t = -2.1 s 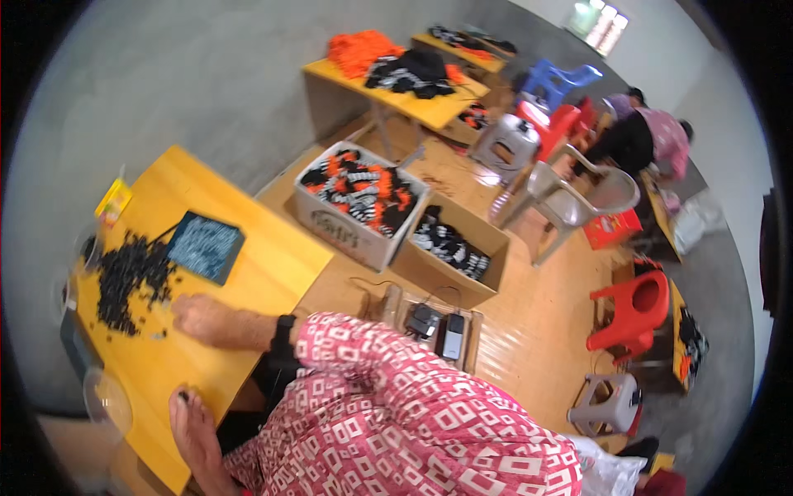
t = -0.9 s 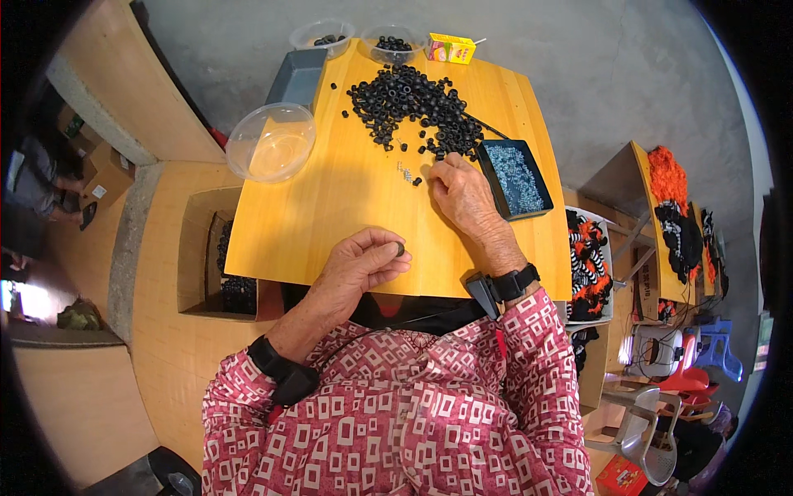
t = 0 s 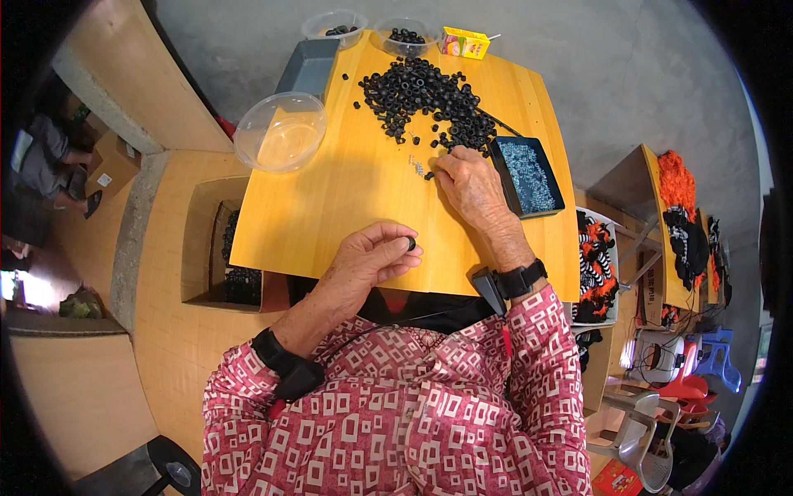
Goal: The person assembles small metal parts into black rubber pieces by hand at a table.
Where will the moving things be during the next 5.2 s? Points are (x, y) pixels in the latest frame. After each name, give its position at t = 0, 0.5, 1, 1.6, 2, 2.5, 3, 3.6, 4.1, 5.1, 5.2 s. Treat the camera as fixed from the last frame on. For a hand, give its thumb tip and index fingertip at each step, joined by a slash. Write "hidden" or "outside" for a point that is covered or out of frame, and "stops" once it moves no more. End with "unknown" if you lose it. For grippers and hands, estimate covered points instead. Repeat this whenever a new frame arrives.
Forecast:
small metal spring: hidden (435, 202) (417, 236) (412, 245) hidden hidden hidden hidden hidden hidden hidden
small black plunger insert: hidden hidden hidden hidden hidden hidden (455, 208) (423, 240) stops
right hand: (443, 172)/(442, 164) (440, 208)/(440, 202) (425, 241)/(424, 232) (426, 252)/(424, 237) (454, 223)/(454, 211) (489, 168)/(491, 163) (464, 210)/(465, 201) (432, 247)/(431, 234) (424, 251)/(427, 239) stops

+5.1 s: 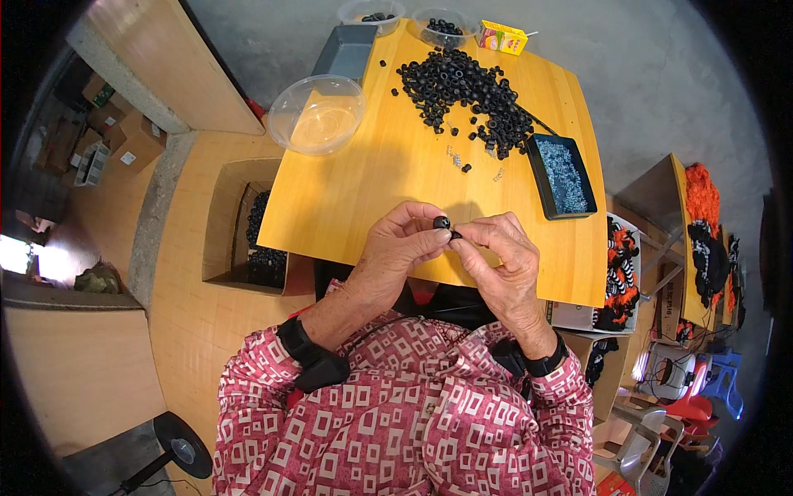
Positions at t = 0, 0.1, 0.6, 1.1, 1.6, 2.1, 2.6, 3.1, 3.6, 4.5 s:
black cylindrical housing: (441, 223) (442, 223) (458, 236) (463, 243) (460, 243) (463, 245) (460, 248) (461, 256) stops
small black plunger insert: (456, 234) (457, 233) (475, 234) (472, 244) (475, 243) (468, 246) hidden hidden hidden (469, 248)
left hand: (440, 234)/(437, 214) (441, 236)/(439, 215) (445, 237)/(456, 227) (452, 243)/(461, 235) (452, 244)/(459, 235) (453, 246)/(460, 236) (456, 250)/(466, 242) (456, 259)/(466, 253) stops
right hand: (460, 246)/(461, 231) (461, 245)/(465, 234) (480, 243)/(486, 230) (479, 252)/(482, 238) (483, 252)/(485, 239) (481, 256)/(478, 239) (476, 258)/(470, 238) (473, 268)/(469, 247) (464, 266)/(467, 238) (468, 263)/(476, 238)

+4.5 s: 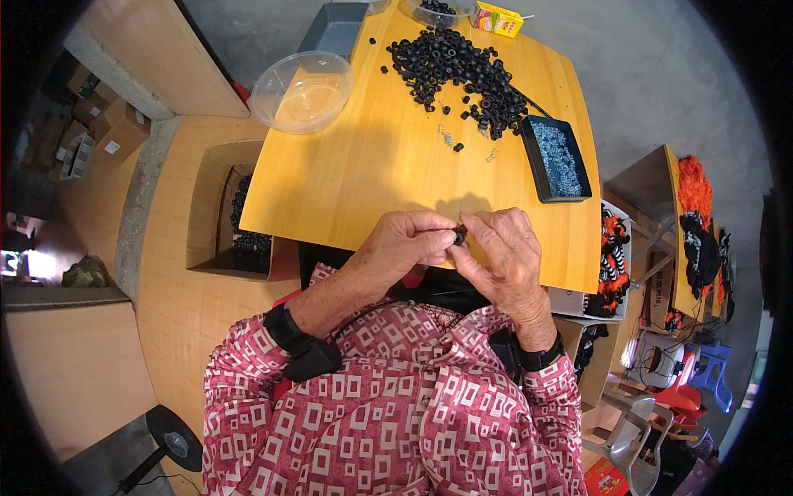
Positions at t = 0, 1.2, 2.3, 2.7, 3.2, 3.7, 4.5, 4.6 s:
black cylindrical housing: (458, 234) (461, 242) hidden hidden (443, 227) (453, 227) stops
left hand: (448, 235)/(457, 233) (451, 237)/(461, 246) (464, 230)/(466, 239) (460, 221)/(460, 227) (437, 241)/(435, 245) (442, 234)/(447, 237) stops
right hand: (461, 246)/(470, 219) (457, 247)/(472, 230) (463, 237)/(483, 237) (459, 222)/(479, 219) (435, 237)/(456, 226) (451, 234)/(463, 224) (449, 232)/(471, 229) (450, 233)/(472, 230)

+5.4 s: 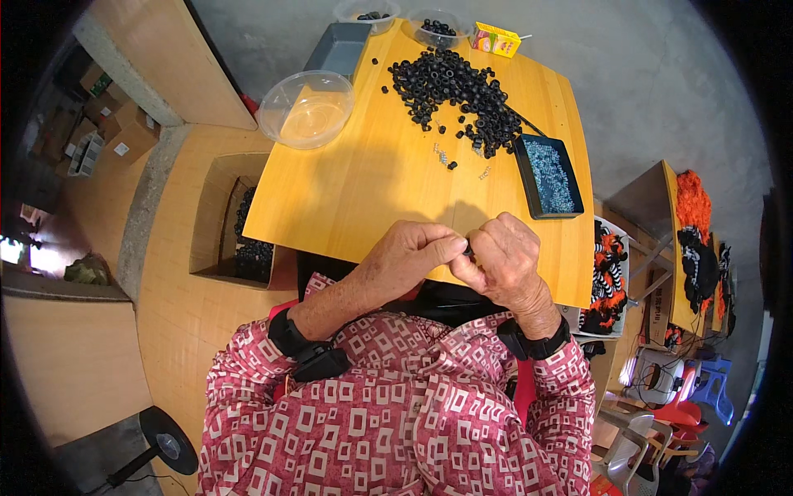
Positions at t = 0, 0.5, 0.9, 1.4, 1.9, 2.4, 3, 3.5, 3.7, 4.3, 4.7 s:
black cylindrical housing: (468, 248) (449, 237) (219, 140) hidden hidden hidden hidden hidden hidden hidden hidden
left hand: (454, 245)/(452, 260) (440, 245)/(447, 228) (222, 153)/(221, 136) (206, 199)/(213, 187) (374, 241)/(388, 239) unknown
right hand: (459, 245)/(480, 252) (444, 244)/(466, 245) (471, 224)/(477, 217) (498, 173)/(504, 169) (452, 94)/(454, 93) (481, 105)/(481, 97) (442, 85)/(444, 79) (450, 91)/(450, 83) (450, 92)/(452, 87) (396, 229)/(396, 215) (456, 166)/(457, 159)

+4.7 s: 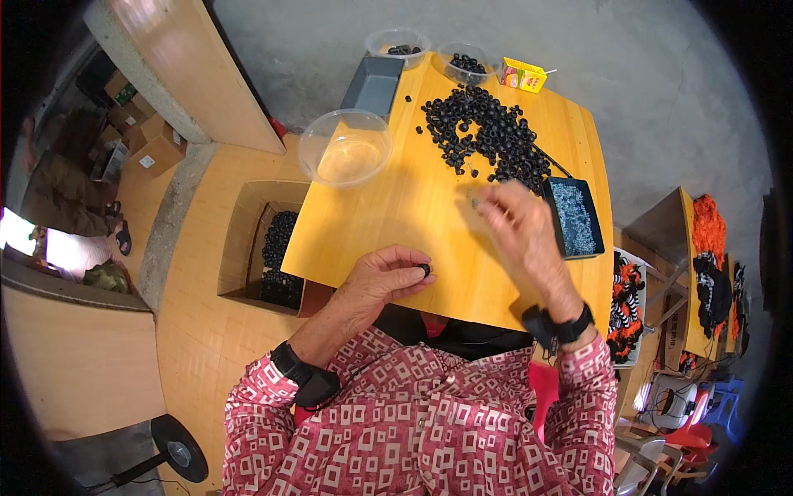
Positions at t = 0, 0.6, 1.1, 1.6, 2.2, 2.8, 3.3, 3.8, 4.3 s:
black cylindrical housing: (424, 269) (420, 251) (444, 251) (484, 279) (483, 281) (470, 280) (466, 271) (474, 275) (472, 277)
small metal spring: hidden hidden (467, 248) (497, 278) (492, 284) hidden hidden hidden hidden
small black plunger insert: (490, 213) (490, 213) (490, 213) (490, 213) (490, 213) (490, 213) (496, 245) (488, 286) (482, 291)
left hand: (422, 271)/(427, 262) (415, 254)/(420, 242) (439, 251)/(446, 239) (477, 289)/(480, 270) (476, 292)/(480, 273) (464, 285)/(469, 270) (460, 277)/(465, 263) (469, 284)/(471, 265) (470, 291)/(469, 270)
right hand: (488, 212)/(490, 204) (476, 183)/(478, 181) (475, 251)/(476, 243) (498, 283)/(505, 273) (496, 293)/(499, 279) (512, 226)/(510, 212) (499, 253)/(504, 243) (486, 293)/(493, 281) (479, 298)/(489, 287)

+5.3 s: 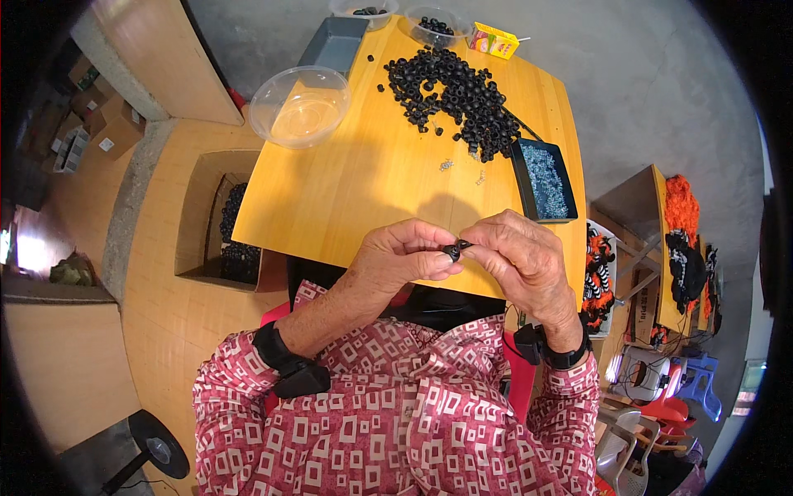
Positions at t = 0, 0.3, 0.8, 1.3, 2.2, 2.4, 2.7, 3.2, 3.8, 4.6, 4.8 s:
left hand: (442, 259)/(448, 244) (442, 260)/(447, 243) (442, 257)/(451, 242) (442, 259)/(447, 245) (445, 250)/(451, 245) (442, 261)/(444, 260) (443, 266)/(445, 269) (442, 256)/(447, 256) (440, 264)/(442, 260) (433, 211)/(458, 222) (432, 210)/(456, 219)
right hand: (471, 252)/(472, 238) (470, 254)/(470, 241) (462, 258)/(458, 239) (455, 269)/(456, 238) (452, 264)/(461, 237) (449, 263)/(461, 239) (449, 267)/(460, 248) (448, 263)/(462, 249) (450, 268)/(467, 261) (425, 264)/(432, 244) (426, 261)/(435, 242)

